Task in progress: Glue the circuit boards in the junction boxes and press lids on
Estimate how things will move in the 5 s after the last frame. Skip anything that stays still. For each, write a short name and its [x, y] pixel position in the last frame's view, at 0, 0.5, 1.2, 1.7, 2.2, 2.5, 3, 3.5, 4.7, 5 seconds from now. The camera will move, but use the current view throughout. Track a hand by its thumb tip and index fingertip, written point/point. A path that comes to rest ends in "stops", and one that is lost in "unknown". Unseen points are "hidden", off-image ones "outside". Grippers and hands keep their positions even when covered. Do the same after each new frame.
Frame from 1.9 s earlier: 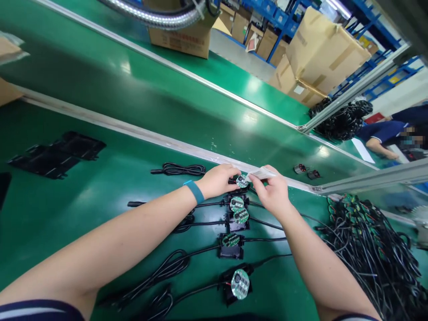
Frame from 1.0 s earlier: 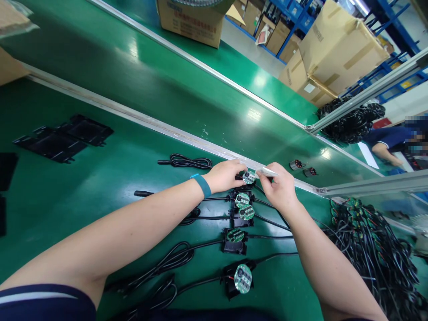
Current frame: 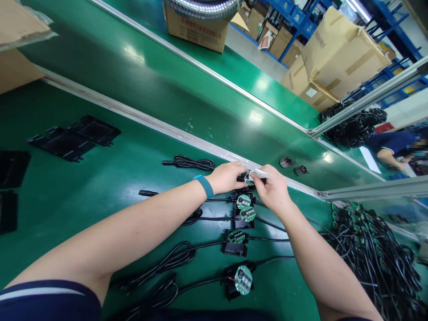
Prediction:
white glue tube: [261, 174] [270, 177] [294, 195] [297, 204] [253, 194] [253, 197] [261, 198] [245, 201] [268, 207] [249, 201]
left hand: [246, 184]/[245, 177] [246, 184]/[247, 175] [242, 201]/[236, 195] [240, 233]/[235, 230] [228, 205]/[228, 203] [227, 200]/[225, 205] [227, 200]/[224, 205] [228, 200]/[224, 205] [230, 210]/[226, 209] [226, 227]/[220, 229]
right hand: [254, 175]/[253, 179] [262, 177]/[261, 181] [278, 194]/[276, 205] [282, 201]/[279, 209] [248, 197]/[247, 202] [249, 199]/[248, 203] [256, 199]/[255, 204] [241, 202]/[239, 207] [259, 208]/[259, 215] [246, 207]/[251, 212]

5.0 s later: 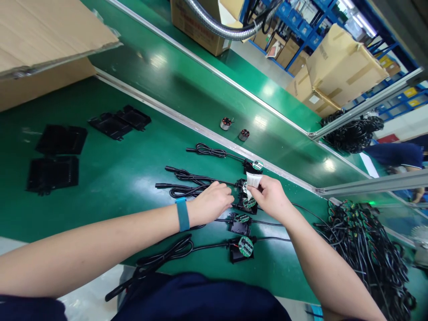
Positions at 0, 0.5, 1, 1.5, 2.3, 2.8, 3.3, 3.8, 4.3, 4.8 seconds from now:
white glue tube: [253, 182] [249, 182] [261, 182] [257, 185] [262, 184] [264, 190] [268, 189] [250, 186] stops
left hand: [231, 204]/[226, 207] [232, 203]/[225, 207] [232, 202]/[226, 206] [232, 203]/[226, 206] [232, 204]/[226, 206] [239, 223]/[224, 225] [237, 227]/[227, 224] stops
right hand: [249, 187]/[254, 191] [249, 188]/[253, 193] [257, 187]/[263, 193] [255, 191]/[260, 197] [260, 188]/[265, 194] [254, 196]/[253, 197] [260, 194]/[260, 195] [249, 192]/[252, 197] stops

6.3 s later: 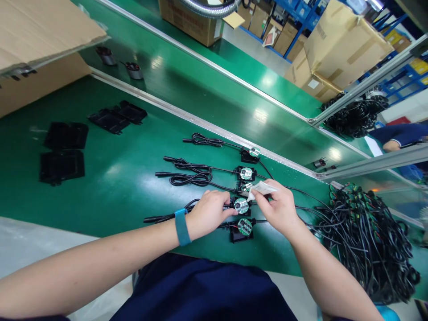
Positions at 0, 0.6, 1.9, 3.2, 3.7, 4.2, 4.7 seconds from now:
white glue tube: [262, 189] [249, 202] [256, 195] [264, 214] [271, 221] [257, 215] [262, 217]
left hand: [236, 212]/[227, 209] [235, 212]/[227, 210] [236, 211]/[227, 209] [235, 230]/[231, 229] stops
right hand: [255, 191]/[254, 197] [244, 203]/[242, 209] [251, 196]/[250, 203] [259, 215]/[259, 224] [265, 220]/[266, 228] [252, 217]/[251, 225] [257, 217]/[257, 225]

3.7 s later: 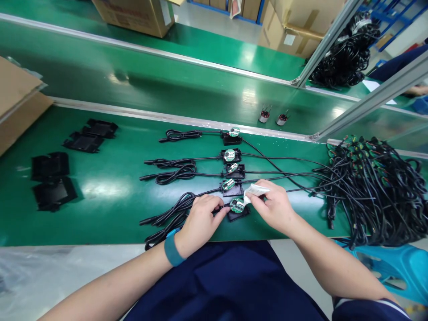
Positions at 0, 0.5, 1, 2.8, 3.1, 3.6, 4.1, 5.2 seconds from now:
white glue tube: [255, 192] [239, 190] [246, 190] outside hidden hidden hidden hidden
right hand: [249, 192]/[252, 200] [234, 193]/[235, 200] [240, 192]/[241, 199] outside unknown

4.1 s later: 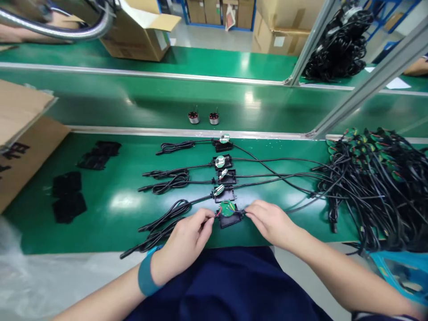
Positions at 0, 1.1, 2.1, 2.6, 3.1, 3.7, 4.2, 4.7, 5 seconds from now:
left hand: [212, 222]/[214, 220] [224, 215]/[217, 211] [224, 215]/[220, 208] [224, 215]/[221, 208] [224, 215]/[221, 208] [215, 220]/[211, 230] [216, 217]/[216, 228] [221, 220]/[217, 230] [223, 218]/[215, 226]
right hand: [248, 214]/[243, 214] [244, 223]/[246, 230] [239, 219]/[243, 223] [239, 210]/[244, 219] [233, 214]/[244, 215] [234, 215]/[238, 206] [232, 219]/[237, 211] stops

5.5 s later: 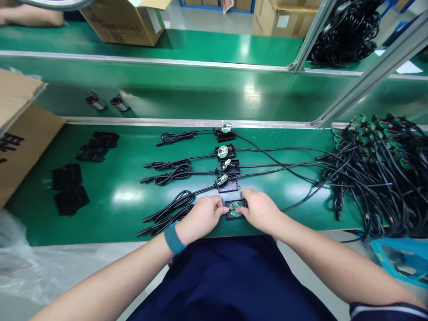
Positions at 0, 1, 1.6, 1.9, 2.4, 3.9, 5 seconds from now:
left hand: [227, 208]/[220, 214] [228, 221]/[227, 207] [220, 205]/[216, 193] [213, 191]/[212, 182] [222, 187]/[218, 186] [225, 183]/[219, 179] [225, 187]/[223, 180]
right hand: [238, 209]/[242, 201] [233, 211]/[235, 214] [239, 185]/[232, 184] [238, 178]/[233, 177] [243, 190]/[239, 192] [245, 184]/[242, 188] [242, 182]/[242, 186]

